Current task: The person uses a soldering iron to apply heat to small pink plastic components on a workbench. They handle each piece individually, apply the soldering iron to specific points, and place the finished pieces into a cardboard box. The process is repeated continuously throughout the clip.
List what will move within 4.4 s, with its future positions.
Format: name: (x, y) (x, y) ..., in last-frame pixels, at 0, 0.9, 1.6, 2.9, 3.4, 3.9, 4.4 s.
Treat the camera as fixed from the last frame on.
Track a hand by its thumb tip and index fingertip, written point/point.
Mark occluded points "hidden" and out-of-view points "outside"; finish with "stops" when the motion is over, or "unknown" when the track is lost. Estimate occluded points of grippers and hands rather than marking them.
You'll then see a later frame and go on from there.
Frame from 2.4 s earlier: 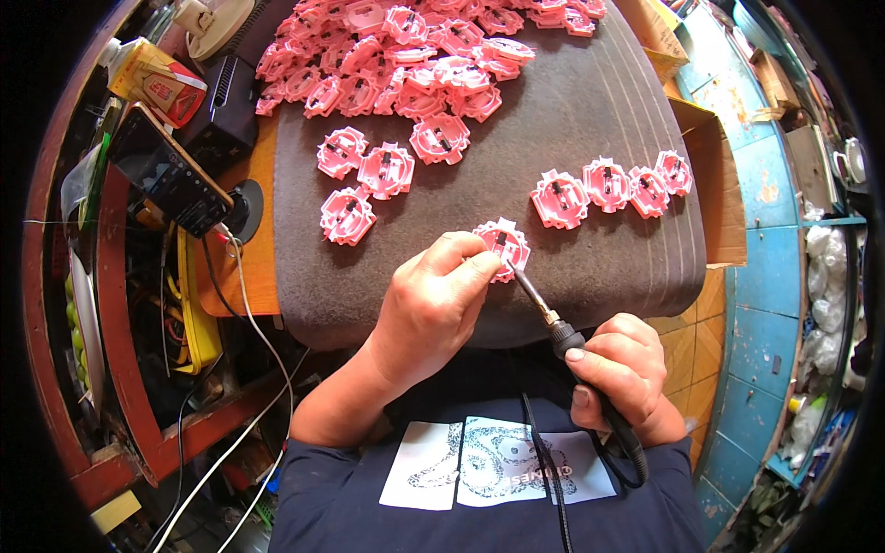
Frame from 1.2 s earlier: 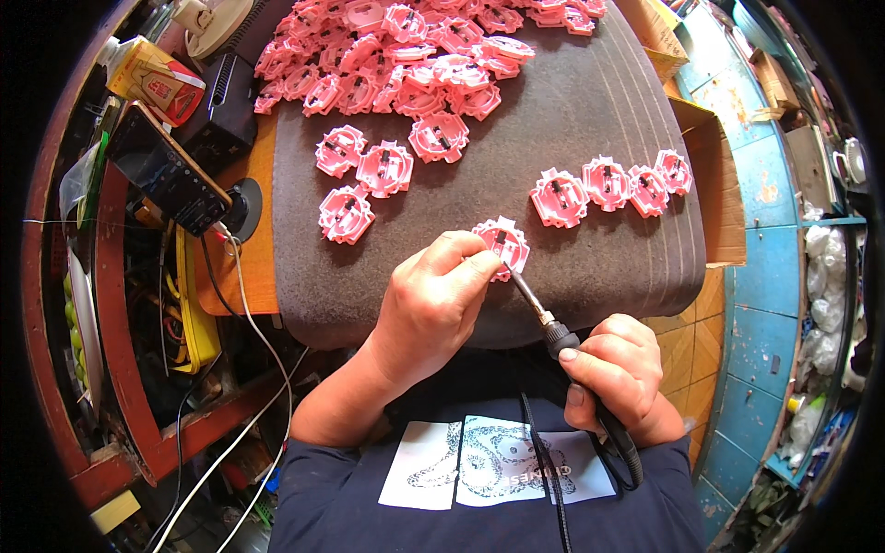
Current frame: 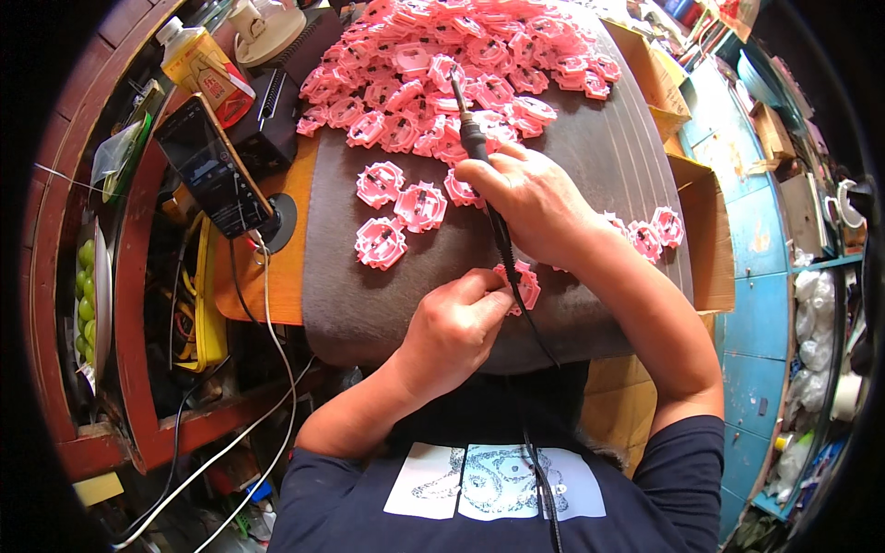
black soldering iron: (474, 141) (640, 284) (631, 294) (589, 270) (603, 296) (592, 301) (575, 371)
pink plastic component: (516, 286) (512, 283) (521, 236) stops
pink plastic component: (466, 185) (564, 306) (561, 311) (524, 289) stops
left hand: (506, 306)/(514, 293) (501, 305)/(510, 294) (545, 344)/(559, 317) (517, 318)/(530, 301) (510, 319)/(525, 302) stops
right hand: (489, 198)/(469, 176) (556, 334)/(593, 305) (575, 329)/(595, 314) (536, 313)/(555, 290) (533, 331)/(558, 317) (534, 352)/(553, 321) (573, 402)/(582, 381)

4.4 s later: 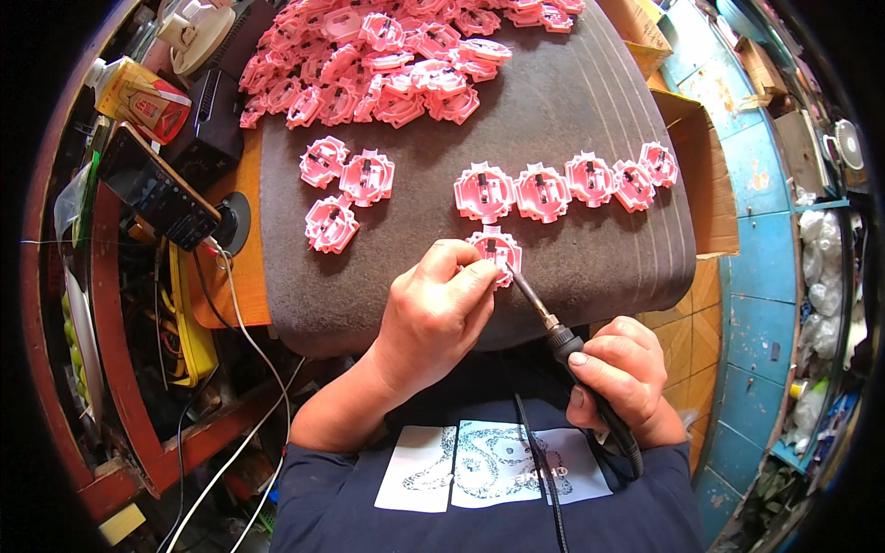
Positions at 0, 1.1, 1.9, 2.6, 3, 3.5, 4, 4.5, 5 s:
black soldering iron: (564, 343) (559, 346) (581, 213) (571, 123) (748, 142) (744, 242) (602, 221) (630, 162) (530, 220)
pink plastic component: (484, 192) (484, 192) (484, 192) (566, 171) hidden hidden hidden hidden hidden
pink plastic component: (494, 256) (494, 255) (492, 257) (489, 257) (488, 257) (491, 255) (562, 221) (606, 188) (617, 187)
pink plastic component: (589, 178) (589, 178) (589, 178) (669, 180) hidden hidden hidden hidden hidden
pink plastic component: (632, 185) (632, 185) (632, 185) (697, 204) hidden hidden hidden hidden hidden
pink plastic component: (658, 165) (658, 165) (658, 165) (679, 153) hidden hidden hidden hidden hidden
pink plastic component: (366, 177) (366, 177) (366, 177) (366, 177) (366, 177) (366, 177) (366, 177) (477, 225) (488, 238)
left hand: (487, 287)/(494, 268) (486, 286)/(495, 268) (484, 288)/(495, 268) (478, 287)/(486, 273) (475, 285)/(486, 273) (476, 282)/(487, 269) (446, 215)/(440, 183) (475, 279)/(483, 225) (476, 288)/(491, 242)
right hand: (566, 378)/(571, 355) (563, 376)/(564, 356) (556, 283)/(554, 238) (572, 189)/(558, 153) (726, 158)/(736, 141) (719, 260)/(733, 239) (558, 288)/(574, 247) (592, 217)/(602, 178) (512, 287)/(495, 253)

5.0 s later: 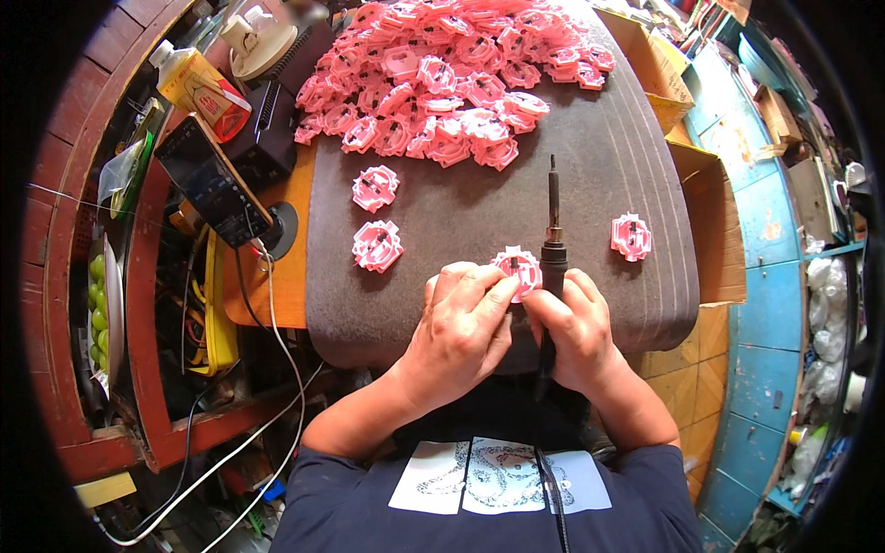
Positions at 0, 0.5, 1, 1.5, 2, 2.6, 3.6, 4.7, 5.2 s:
black soldering iron: (553, 261) (564, 242) (594, 264) (557, 278) (601, 323) (578, 355) (571, 356) (582, 261) (555, 229)
left hand: (499, 317)/(518, 278) (522, 300)/(532, 284) (515, 298)/(527, 284) (520, 302)/(530, 286) (512, 301)/(520, 287) stops
right hand: (531, 319)/(521, 287) (539, 299)/(541, 269) (542, 312)/(559, 295) (525, 327)/(525, 302) (587, 388)/(607, 332) (573, 390)/(584, 362) (572, 389)/(578, 363) (552, 311)/(561, 280) (527, 307)/(542, 252)

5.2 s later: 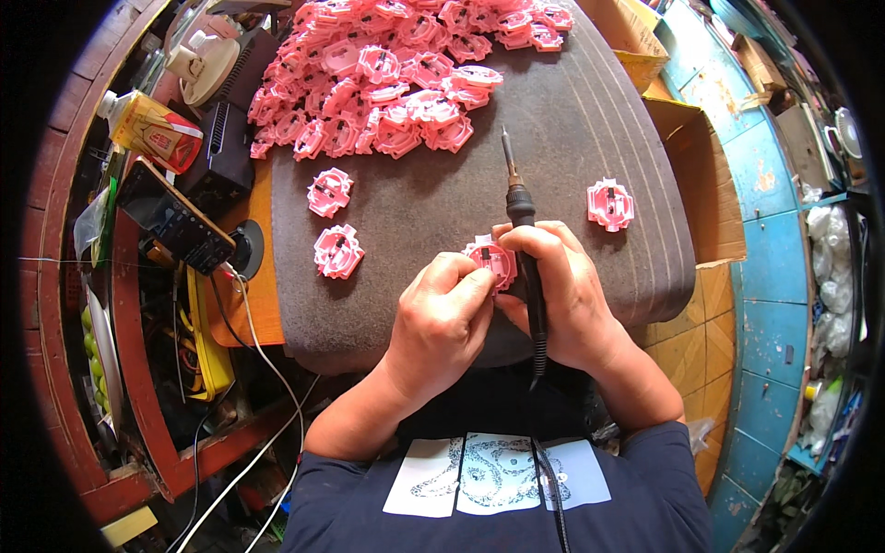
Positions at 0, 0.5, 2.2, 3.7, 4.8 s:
black soldering iron: (520, 207) (518, 208) (498, 251) (552, 262) (540, 343)
pink plastic component: (489, 263) (490, 262) (577, 199) stops
pink plastic component: (337, 252) (337, 252) (466, 267) (471, 270) hidden
left hand: (483, 292)/(492, 274) (484, 291)/(493, 275) (467, 317)/(476, 282) (470, 293)/(473, 279) unknown
right hand: (502, 294)/(506, 236) (500, 288)/(504, 235) (483, 314)/(469, 285) (521, 330)/(530, 296) (553, 378)/(544, 347)

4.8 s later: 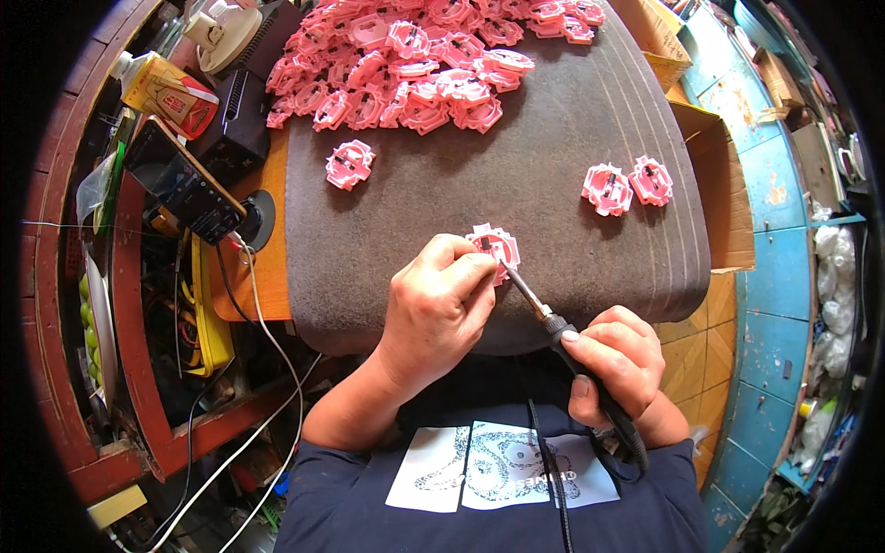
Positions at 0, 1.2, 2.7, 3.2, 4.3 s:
black soldering iron: (560, 332) (585, 310) (531, 193) (531, 193) (559, 183)
pink plastic component: hidden (492, 253) (492, 252) (493, 251) (523, 236)
right hand: (570, 369)/(566, 336) (580, 357)/(594, 315) (505, 281)/(511, 227) (505, 285)/(510, 228) (534, 257)/(541, 208)

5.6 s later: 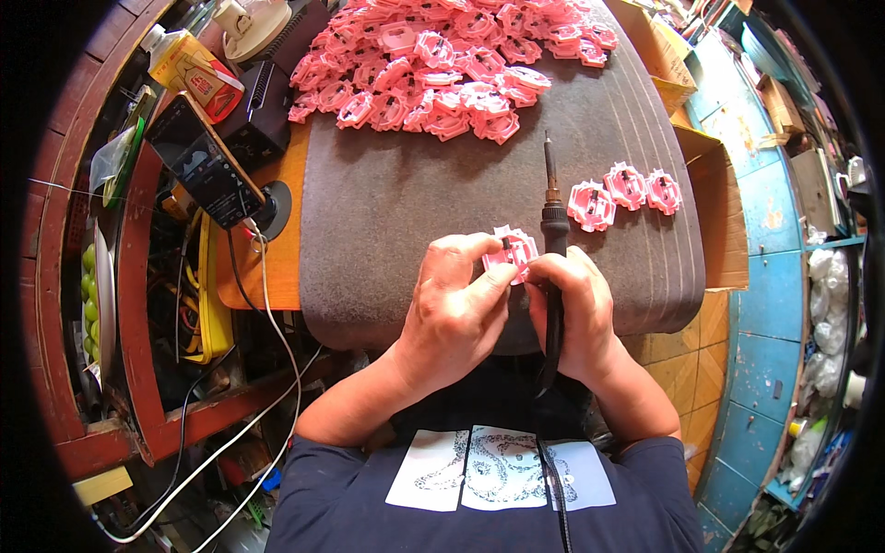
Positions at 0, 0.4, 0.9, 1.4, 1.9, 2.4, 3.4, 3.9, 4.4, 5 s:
black soldering iron: (555, 225) (556, 216) (566, 239) (564, 233) (576, 320) (573, 329) (572, 330) (570, 331) (608, 303) (586, 205)
right hand: (532, 291)/(530, 261) (530, 285)/(533, 245) (525, 303)/(534, 272) (529, 301)/(537, 269) (566, 375)/(574, 331) (573, 371)/(572, 341) (571, 366)/(570, 343) (569, 367)/(567, 345) (594, 344)/(606, 317) (539, 277)/(553, 235)

